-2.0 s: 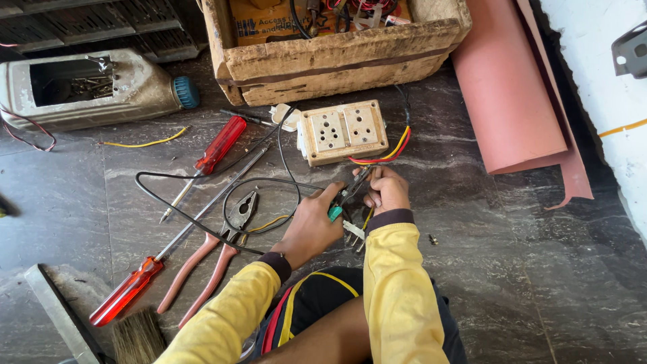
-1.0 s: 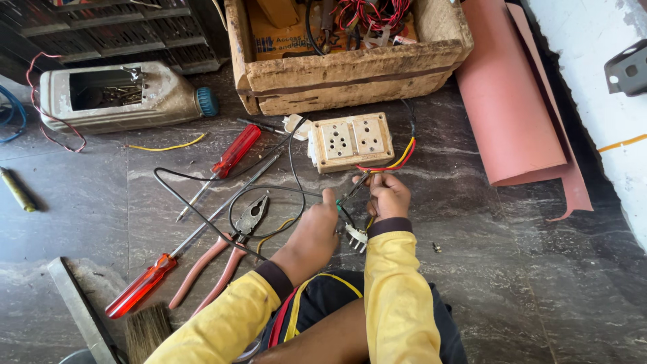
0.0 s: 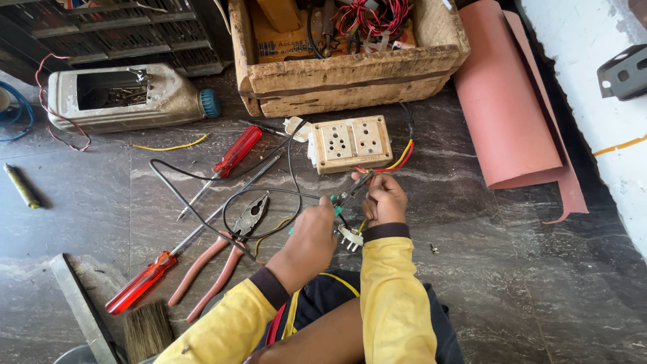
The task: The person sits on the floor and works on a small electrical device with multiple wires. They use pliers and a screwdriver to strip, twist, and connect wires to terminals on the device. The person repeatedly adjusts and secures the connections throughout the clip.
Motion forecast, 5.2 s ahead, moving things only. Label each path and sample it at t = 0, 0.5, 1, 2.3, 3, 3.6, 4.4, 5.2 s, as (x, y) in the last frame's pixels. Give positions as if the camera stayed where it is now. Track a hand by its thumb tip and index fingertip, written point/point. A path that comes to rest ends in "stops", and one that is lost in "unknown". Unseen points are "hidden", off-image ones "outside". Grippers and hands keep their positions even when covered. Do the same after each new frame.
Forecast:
green-handled wire stripper: (351, 191) (344, 187) (295, 150) (188, 172) stops
white plug with short yellow wire: (351, 237) (353, 233) (363, 229) (342, 225) (332, 228) (327, 227) (328, 228) (329, 235)
left hand: (328, 232)/(327, 209) (320, 227)/(326, 205) (279, 209)/(303, 152) (333, 174)/(336, 165) (306, 188)/(323, 171) (333, 181)/(332, 176) (327, 176)/(326, 168) (313, 188)/(328, 163)
right hand: (378, 177)/(371, 180) (381, 175)/(377, 176) (402, 181)/(403, 175) (350, 177)/(352, 177) (332, 182)/(332, 184) (338, 187)/(350, 183) (343, 177)/(345, 176) (345, 173)/(339, 174)

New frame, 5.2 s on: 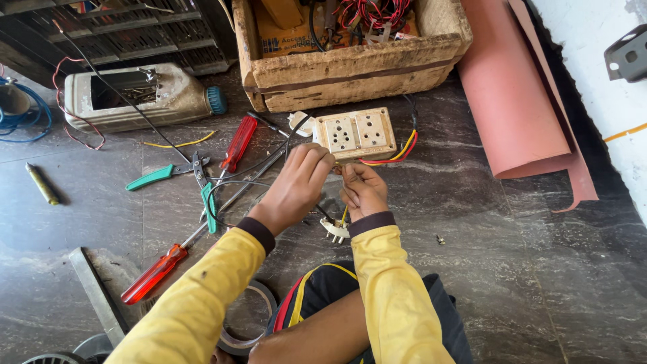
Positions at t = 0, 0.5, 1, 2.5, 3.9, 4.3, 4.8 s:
white plug with short yellow wire: (336, 230) (336, 240) (338, 238) (333, 230) (376, 240) (419, 293) (413, 323)
long black wire: (210, 197) (210, 197) (210, 197) (210, 197) (319, 180) (331, 211) (331, 212)
left hand: (319, 182)/(333, 157) (309, 191)/(319, 183) (315, 185)/(333, 178) (331, 165)/(330, 171) (409, 202)/(407, 161) (393, 185)/(351, 164) (415, 198)/(380, 168)
right hand: (351, 168)/(346, 169) (328, 187)/(327, 182) (341, 189)/(340, 181) (342, 175)/(342, 177) (396, 182)/(379, 181) (392, 181)/(351, 166) (413, 189)/(381, 166)

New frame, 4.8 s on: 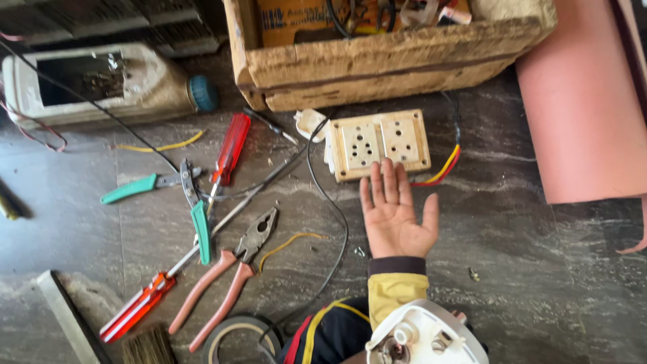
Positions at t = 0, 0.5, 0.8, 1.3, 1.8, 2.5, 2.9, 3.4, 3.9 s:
white plug with short yellow wire: (425, 339) (447, 343) (282, 195) (281, 198) (242, 183) (227, 184) stops
long black wire: (342, 217) (345, 218) (309, 155) (306, 155) (314, 232) (305, 229) stops
left hand: (436, 201)/(398, 165) (472, 199)/(464, 166) (340, 221)/(356, 192) (338, 192)/(360, 169) (287, 194)/(307, 171) (278, 193)/(290, 170) (287, 183)/(292, 164) stops
right hand: (435, 193)/(399, 164) (472, 204)/(449, 166) (461, 204)/(440, 170) (456, 198)/(428, 167) (465, 203)/(441, 169) (490, 205)/(469, 170) (485, 209)/(459, 183) (488, 209)/(461, 183) (484, 208)/(456, 182)

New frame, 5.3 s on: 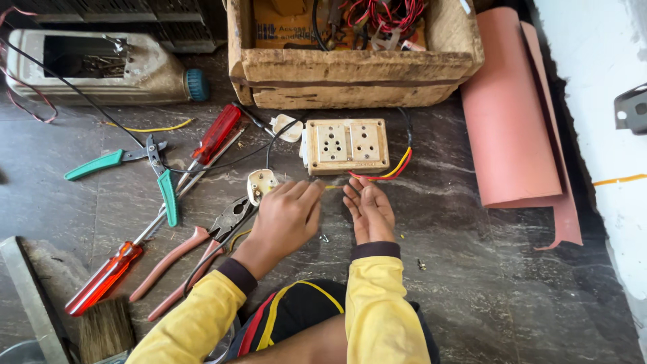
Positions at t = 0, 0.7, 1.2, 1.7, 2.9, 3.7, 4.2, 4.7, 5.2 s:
white plug with short yellow wire: (262, 186) (287, 180) (323, 170) (322, 172) (337, 197) (342, 217) (346, 225) stops
long black wire: (214, 253) (266, 176) (266, 176) (266, 176) (282, 209) (234, 204) (235, 198) (286, 233) (305, 246)
left hand: (316, 202)/(320, 185) (334, 215)/(341, 211) (361, 208)/(367, 191) (369, 184)/(372, 166) (213, 96)/(214, 91) (335, 192)/(333, 183) (342, 204)/(342, 196) (357, 174)/(365, 155) (365, 186)/(375, 166)
right hand: (369, 191)/(362, 180) (362, 189)/(372, 181) (390, 166)/(383, 161) (389, 165)/(383, 156) (384, 179)/(385, 171) (364, 174)/(355, 164) (366, 174)/(357, 168) (365, 181)/(365, 176) (363, 184)/(371, 182)

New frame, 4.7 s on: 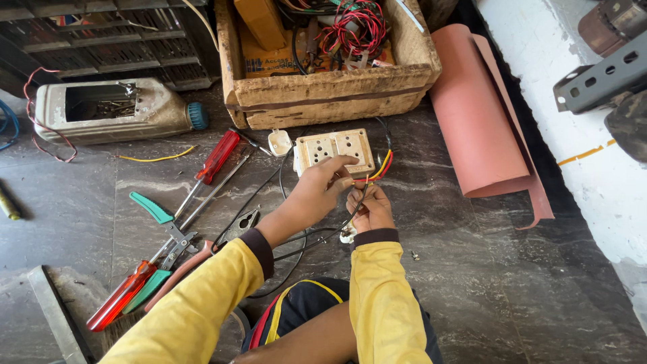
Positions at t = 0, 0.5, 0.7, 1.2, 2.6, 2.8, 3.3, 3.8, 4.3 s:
long black wire: (288, 243) (308, 253) (308, 254) (321, 249) (321, 252) (321, 252) (322, 250) (309, 257) (298, 259)
left hand: (349, 182)/(355, 164) (358, 192)/(366, 173) (357, 191)/(364, 174) (357, 192)/(363, 176) (357, 194)/(362, 170) (357, 195)/(362, 176) (346, 196)/(348, 181) (333, 201)/(360, 183) (358, 187)/(358, 180)

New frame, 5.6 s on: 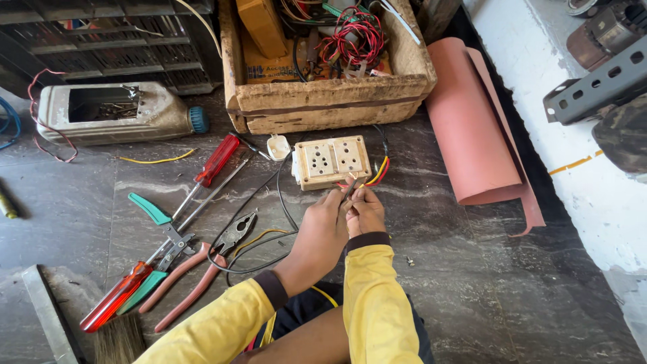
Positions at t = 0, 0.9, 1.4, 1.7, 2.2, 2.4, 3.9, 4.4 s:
white plug with short yellow wire: hidden (348, 231) (345, 239) (345, 242) (344, 248) (343, 247) (337, 247) (339, 225)
long black wire: (248, 270) (248, 275) (231, 278) (231, 280) (225, 282) (223, 282) (280, 293) (301, 254)
left hand: (343, 208)/(343, 203) (343, 209)/(344, 204) (341, 205)/(339, 210) (341, 208)/(339, 216) (339, 216)/(340, 225) (340, 221)/(340, 231) (320, 211)/(330, 202) (322, 190)/(320, 188)
right hand: (355, 187)/(351, 179) (354, 186)/(354, 176) (352, 189)/(346, 181) (347, 192)/(344, 184) (342, 206)/(342, 195) (342, 205)/(342, 197) (340, 220)/(333, 208) (335, 191)/(337, 178)

